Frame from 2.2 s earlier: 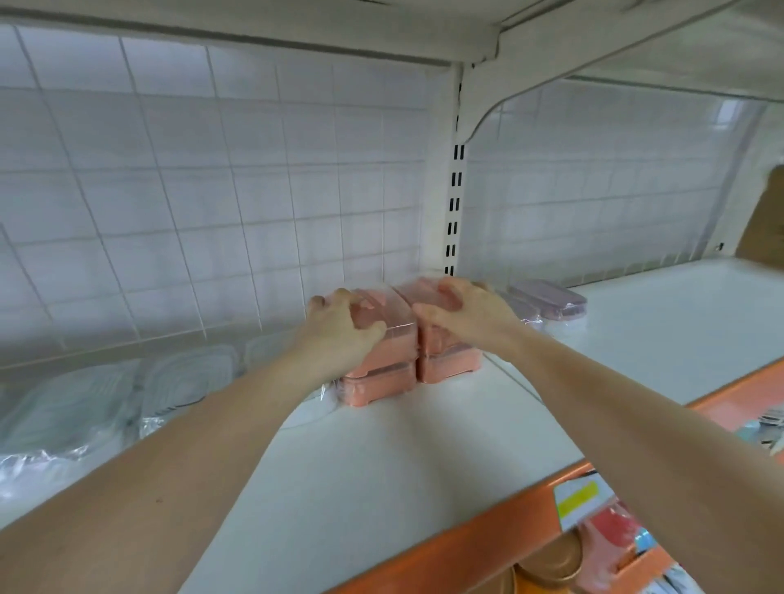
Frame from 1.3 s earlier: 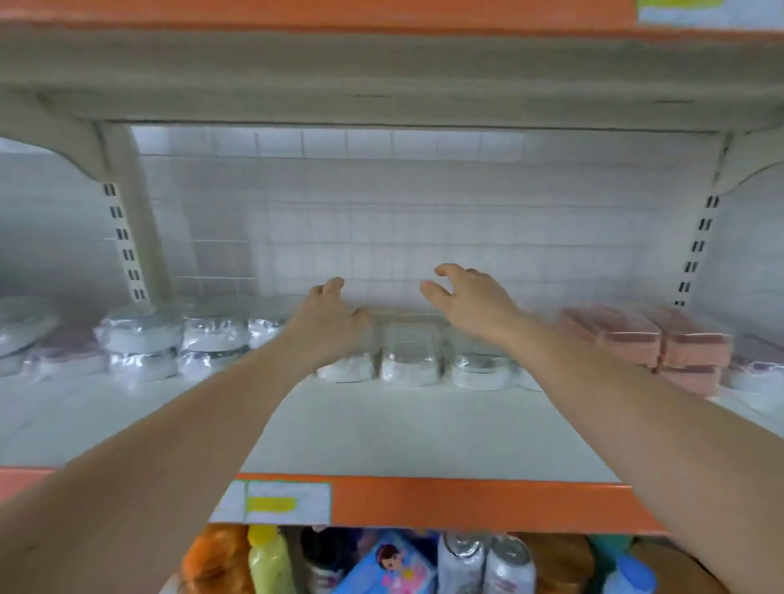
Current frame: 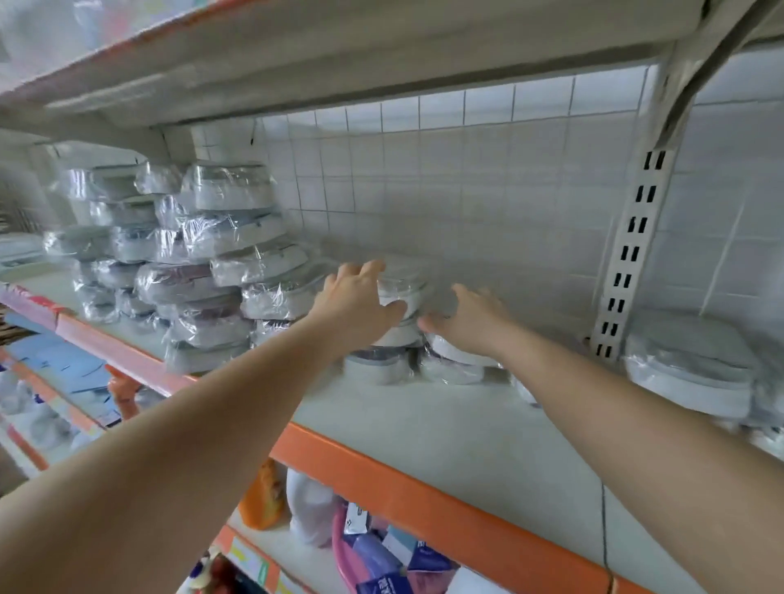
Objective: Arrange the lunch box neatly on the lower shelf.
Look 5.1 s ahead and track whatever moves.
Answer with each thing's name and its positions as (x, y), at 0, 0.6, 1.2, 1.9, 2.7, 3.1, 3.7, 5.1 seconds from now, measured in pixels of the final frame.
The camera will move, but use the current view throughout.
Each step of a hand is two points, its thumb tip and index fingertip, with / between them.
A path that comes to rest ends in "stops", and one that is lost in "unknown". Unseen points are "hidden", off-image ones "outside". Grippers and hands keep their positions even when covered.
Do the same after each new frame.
wrapped gray-lidded lunch box: (399, 291) (396, 297) (527, 257) outside outside outside outside hidden
wrapped gray-lidded lunch box: (459, 340) (452, 326) (624, 293) outside outside outside outside hidden
left hand: (402, 295)/(381, 252) (406, 287)/(398, 265) (546, 250)/(536, 222) outside outside outside outside (216, 497)/(161, 347)
right hand: (417, 316)/(450, 290) (425, 310)/(472, 301) (572, 290)/(650, 264) unknown

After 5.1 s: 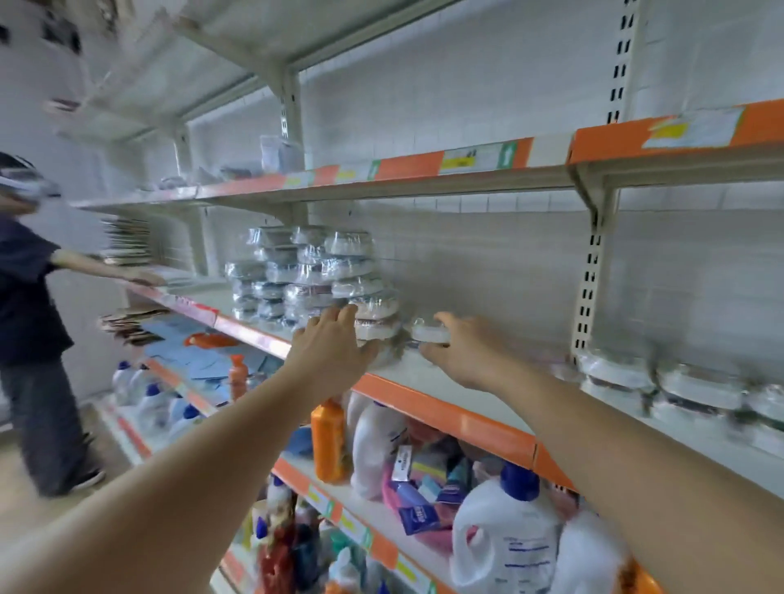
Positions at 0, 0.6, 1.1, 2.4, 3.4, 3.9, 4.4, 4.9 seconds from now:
wrapped gray-lidded lunch box: (309, 235) (309, 235) (301, 233) (322, 226) outside outside outside outside
wrapped gray-lidded lunch box: (349, 244) (349, 244) (340, 241) (363, 233) outside outside outside outside
left hand: (380, 334)/(358, 296) (316, 273)/(299, 249) (306, 239)/(290, 219) (327, 242)/(328, 220) outside outside outside outside
right hand: (419, 341)/(435, 312) (345, 257)/(363, 241) (318, 237)/(354, 223) (350, 241)/(383, 214) outside unknown

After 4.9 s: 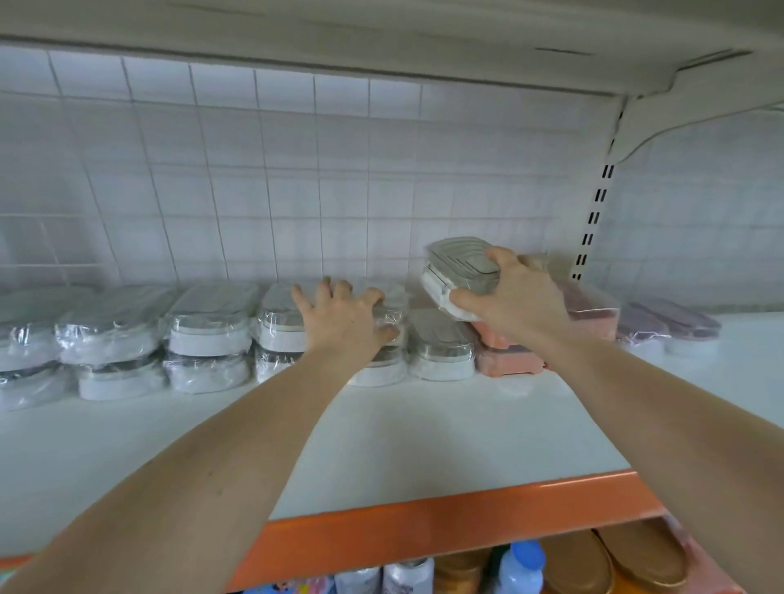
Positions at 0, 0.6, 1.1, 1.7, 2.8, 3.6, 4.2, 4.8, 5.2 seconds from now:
wrapped gray-lidded lunch box: (463, 276) (436, 309) (432, 310) (441, 317) stops
left hand: (397, 328)/(377, 295) (381, 339)/(368, 294) (374, 339)/(370, 290) (300, 331)/(283, 280) unknown
right hand: (450, 290)/(485, 249) (418, 293)/(455, 289) (400, 316)/(424, 294) (370, 310)/(375, 303) unknown

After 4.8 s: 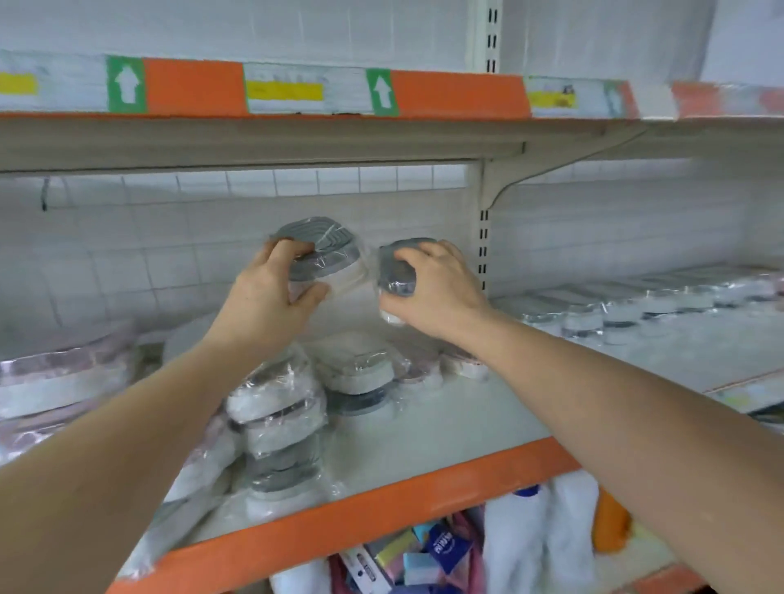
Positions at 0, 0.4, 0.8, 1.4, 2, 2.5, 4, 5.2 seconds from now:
wrapped blue-lidded lunch box: (318, 254) (586, 273) (661, 266) outside outside outside outside hidden
wrapped blue-lidded lunch box: (407, 276) (682, 289) (750, 273) outside outside outside outside hidden
left hand: (326, 281)/(311, 242) (573, 298)/(555, 265) (645, 286)/(628, 257) outside outside outside outside outside
right hand: (378, 289)/(394, 244) (616, 307)/(617, 265) (682, 293)/(676, 260) outside outside outside outside outside

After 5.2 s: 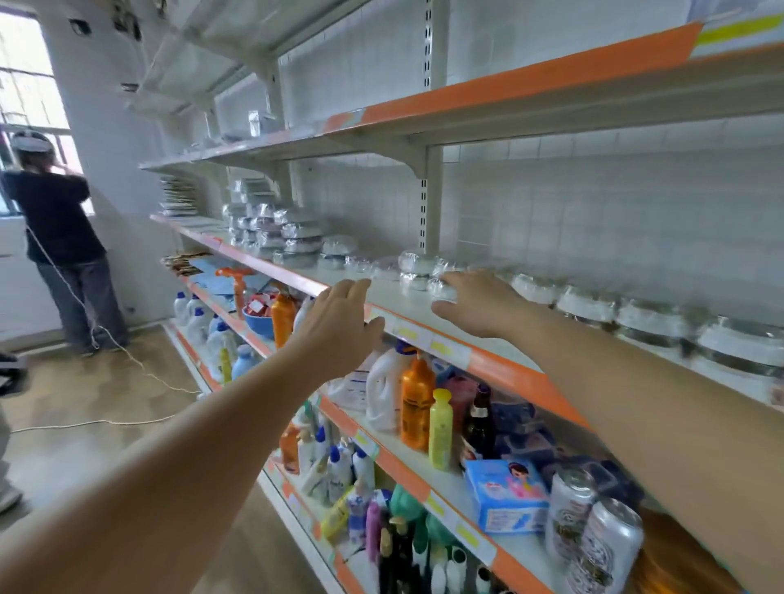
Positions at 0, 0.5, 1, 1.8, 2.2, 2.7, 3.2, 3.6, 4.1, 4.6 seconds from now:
wrapped purple-lidded lunch box: (359, 262) (359, 262) (359, 262) (356, 258) (345, 263) (350, 242) (382, 269) (492, 351) outside outside
wrapped purple-lidded lunch box: (386, 267) (386, 267) (386, 267) (374, 264) (361, 265) (355, 257) (404, 309) (592, 528) hidden hidden
left hand: (384, 312)/(366, 269) (315, 275)/(311, 254) (339, 263)/(345, 248) (363, 264)/(365, 257) (350, 267)/(353, 258) (349, 251)/(360, 241) (379, 288)/(408, 260) (494, 400)/(558, 348) outside unknown
right hand: (431, 301)/(440, 274) (347, 277)/(362, 267) (350, 264)/(365, 258) (364, 262)/(381, 260) (348, 269)/(368, 265) (345, 260)/(365, 249) (376, 303)/(419, 284) (505, 483)/(665, 498) unknown

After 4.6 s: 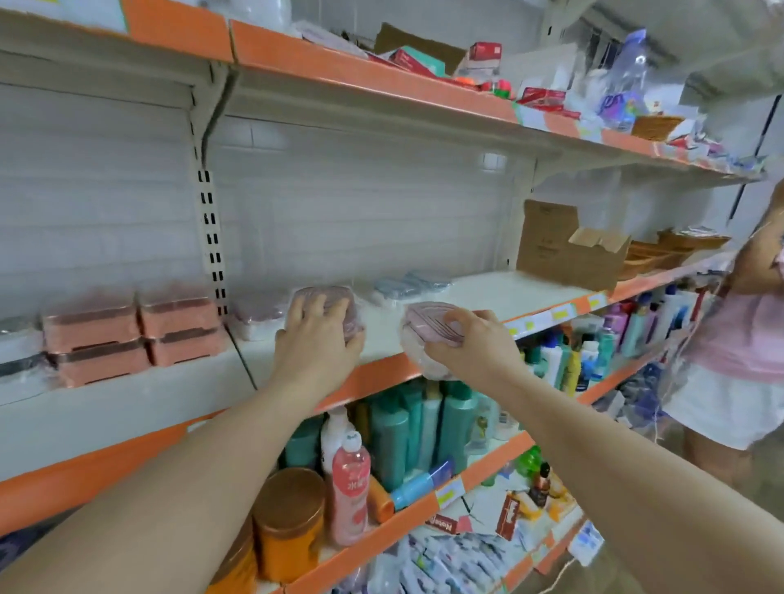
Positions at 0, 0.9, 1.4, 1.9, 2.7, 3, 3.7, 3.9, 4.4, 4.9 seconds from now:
wrapped purple-lidded lunch box: (325, 314) (304, 275) (297, 275) (266, 278) (269, 286) (271, 285) hidden hidden hidden hidden
wrapped purple-lidded lunch box: (432, 334) (359, 280) (360, 288) (363, 291) (367, 281) (367, 281) hidden hidden hidden hidden
left hand: (358, 323)/(341, 293) (324, 278)/(308, 263) (320, 277)/(301, 262) (293, 279)/(272, 266) (306, 285)/(269, 270) (268, 281)/(239, 255) outside unknown
right hand: (428, 341)/(442, 313) (353, 283)/(360, 273) (345, 287)/(354, 284) (322, 274)/(328, 266) (306, 279)/(304, 277) (286, 277)/(278, 262) outside unknown

